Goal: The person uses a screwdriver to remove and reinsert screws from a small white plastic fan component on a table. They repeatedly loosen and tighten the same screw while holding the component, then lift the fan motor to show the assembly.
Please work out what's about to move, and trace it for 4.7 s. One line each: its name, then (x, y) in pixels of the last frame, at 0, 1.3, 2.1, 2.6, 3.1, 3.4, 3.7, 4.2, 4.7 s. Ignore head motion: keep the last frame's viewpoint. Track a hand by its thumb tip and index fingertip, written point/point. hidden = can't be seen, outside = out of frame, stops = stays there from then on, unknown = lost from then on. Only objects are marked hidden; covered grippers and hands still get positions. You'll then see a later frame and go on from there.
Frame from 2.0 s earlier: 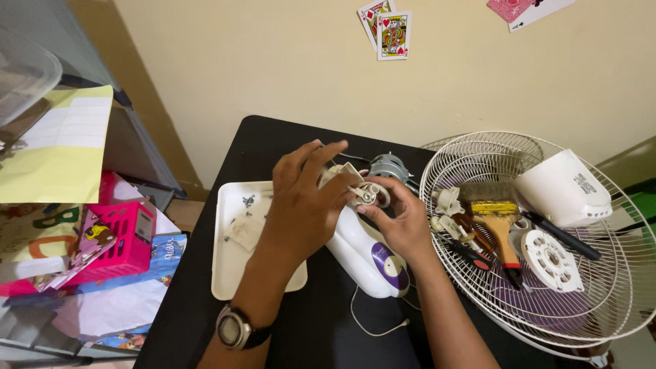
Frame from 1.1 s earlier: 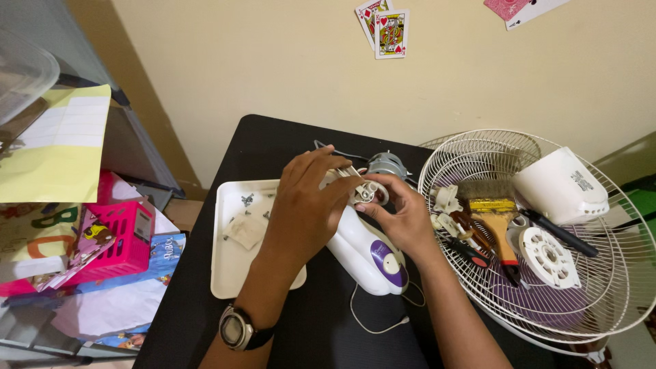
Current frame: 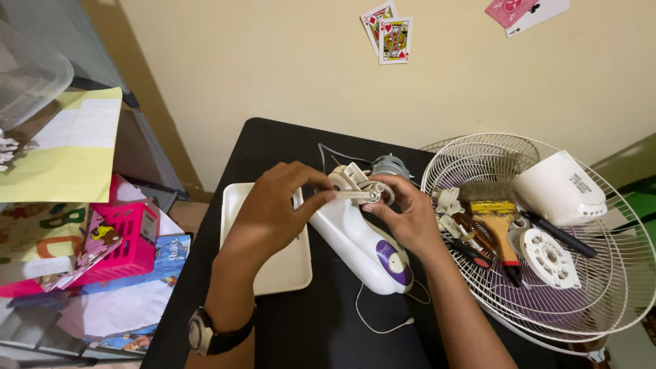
white and purple fan base with pivoting link arm: (361, 241) (368, 245) (379, 241) (375, 246) (374, 246) (376, 247) (375, 248) (364, 240) (362, 242)
red and black screwdriver: (465, 250) (465, 250) (450, 233) (438, 215) (455, 201) (463, 189) (464, 184) (477, 155) (467, 151)
left hand: (331, 197)/(325, 189) (358, 196)/(357, 182) (372, 198)/(379, 184) (390, 219)/(387, 199) (379, 193)/(378, 193) (381, 197)/(381, 190) (385, 199)/(382, 188) (365, 195)/(362, 181) (361, 193)/(359, 179)
right hand: (364, 209)/(368, 181) (364, 212)/(370, 181) (447, 235)/(442, 224) (446, 230)/(426, 207) (443, 208)/(481, 181) (477, 197)/(458, 181) (468, 182)/(452, 178) (465, 157)/(466, 149) (451, 157)/(454, 145)

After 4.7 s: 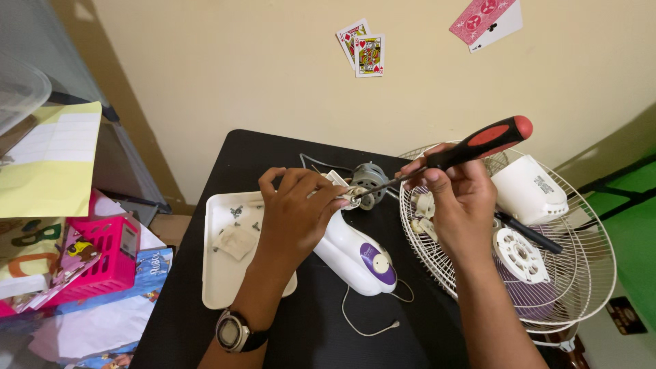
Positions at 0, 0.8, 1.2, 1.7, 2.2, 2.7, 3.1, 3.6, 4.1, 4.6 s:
white and purple fan base with pivoting link arm: (348, 248) (348, 247) (351, 247) (360, 253) (358, 252) (359, 253) (361, 253) (351, 248) stops
red and black screwdriver: (441, 160) (433, 158) (429, 158) (433, 162) (434, 164) (436, 164) (426, 160) (431, 161) (430, 161) (440, 161)
left hand: (346, 201)/(344, 189) (348, 204)/(344, 191) (351, 206)/(343, 196) (352, 225)/(352, 208) (350, 223)/(347, 210) (351, 228)/(349, 209) (353, 240)/(349, 217) (323, 216)/(344, 204) (341, 212)/(346, 203) (343, 212)/(346, 202)
right hand: (428, 166)/(431, 155) (390, 178)/(387, 174) (385, 181)/(386, 175) (389, 183)/(389, 177) (388, 184)/(387, 178) (390, 181)/(388, 178) (382, 183)/(385, 178) (391, 180)/(388, 179) (384, 184)/(386, 178) (395, 177)/(396, 173)

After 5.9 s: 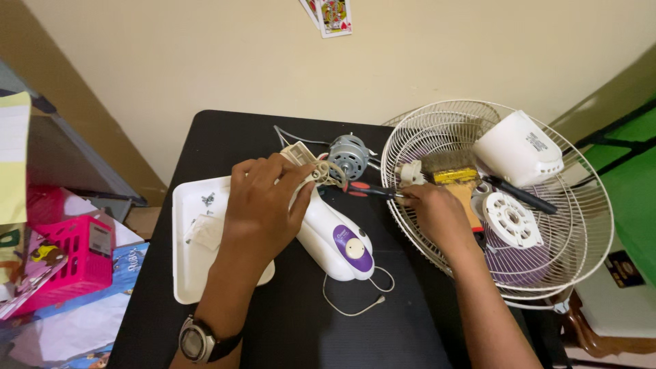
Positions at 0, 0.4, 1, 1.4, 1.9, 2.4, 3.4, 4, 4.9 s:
white and purple fan base with pivoting link arm: (328, 230) (322, 234) (327, 233) (324, 234) (323, 230) (318, 229) (318, 230) (307, 228) (316, 225)
red and black screwdriver: (387, 194) (370, 204) (357, 219) (337, 202) stops
left hand: (310, 185)/(313, 165) (312, 187)/(314, 166) (315, 186)/(315, 167) (314, 184)/(317, 165) (302, 198)/(299, 178) (301, 197)/(299, 179) (288, 176)/(303, 167) (282, 172)/(288, 155) (307, 228)/(301, 206)
right hand: (410, 201)/(404, 193) (404, 207)/(398, 203) (369, 230)/(371, 225) (357, 217)/(355, 203) (312, 190)/(321, 156) (317, 188)/(321, 159) (317, 194)/(318, 164) (306, 192)/(313, 163) (313, 186)/(318, 162)

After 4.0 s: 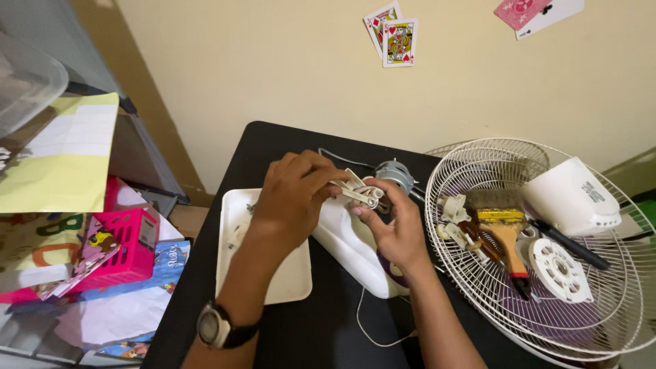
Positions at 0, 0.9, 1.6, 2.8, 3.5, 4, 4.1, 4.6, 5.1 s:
left hand: (338, 190)/(347, 175) (358, 247)/(354, 224) (337, 174)/(346, 170) (326, 184)/(333, 170) (335, 179)/(336, 151) (338, 201)/(337, 168) (336, 199)/(337, 169) (341, 201)/(343, 169) (346, 206)/(354, 190)
right hand: (354, 210)/(364, 183) (360, 205)/(367, 182) (354, 212)/(367, 185) (350, 215)/(363, 187) (351, 216)/(364, 184) (362, 203)/(360, 183) (367, 202)/(364, 180) (378, 210)/(374, 182) (390, 232)/(388, 222)

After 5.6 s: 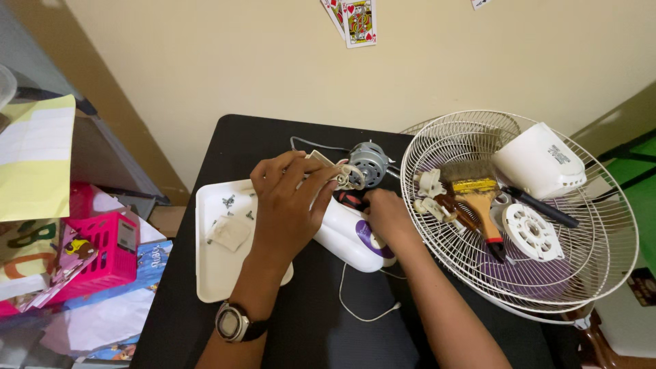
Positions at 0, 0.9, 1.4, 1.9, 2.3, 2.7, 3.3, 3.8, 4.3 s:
red and black screwdriver: (361, 205) (430, 170) (432, 127) (417, 118) (422, 119) (415, 129) (447, 121) (426, 121) (426, 124)
right hand: (368, 212)/(364, 202) (442, 166)/(438, 153) (458, 123)/(461, 100) (396, 137)/(406, 111) (370, 153)/(370, 149) (370, 160)/(361, 160) (394, 156)/(389, 153) (383, 167)/(385, 160) (371, 159)/(371, 155)

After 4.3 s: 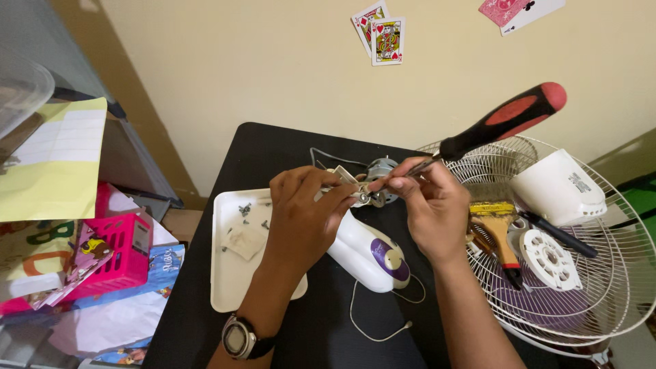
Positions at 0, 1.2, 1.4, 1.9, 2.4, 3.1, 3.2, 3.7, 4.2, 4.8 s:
white and purple fan base with pivoting link arm: (362, 246) (362, 246) (363, 247) (363, 246) (363, 246) (364, 247) (365, 248) (366, 238) (351, 219) (350, 217)
red and black screwdriver: (456, 147) (444, 147) (442, 148) (439, 147) (440, 148) (445, 147) (445, 148) (465, 167) (433, 223) (445, 210)
left hand: (355, 200)/(353, 188) (357, 202)/(353, 188) (357, 202)/(352, 189) (357, 202)/(353, 188) (358, 202)/(353, 188) (358, 203)/(354, 190) (358, 204)/(355, 191) (386, 234)/(396, 223) (403, 249)/(409, 236) (400, 241)/(407, 230)
right hand: (395, 176)/(395, 173) (385, 180)/(391, 176) (384, 180)/(390, 176) (380, 182)/(389, 176) (379, 181)/(387, 176) (388, 180)/(390, 175) (388, 182)/(390, 175) (435, 212)/(435, 205) (461, 248)/(458, 237) (464, 240)/(462, 224)

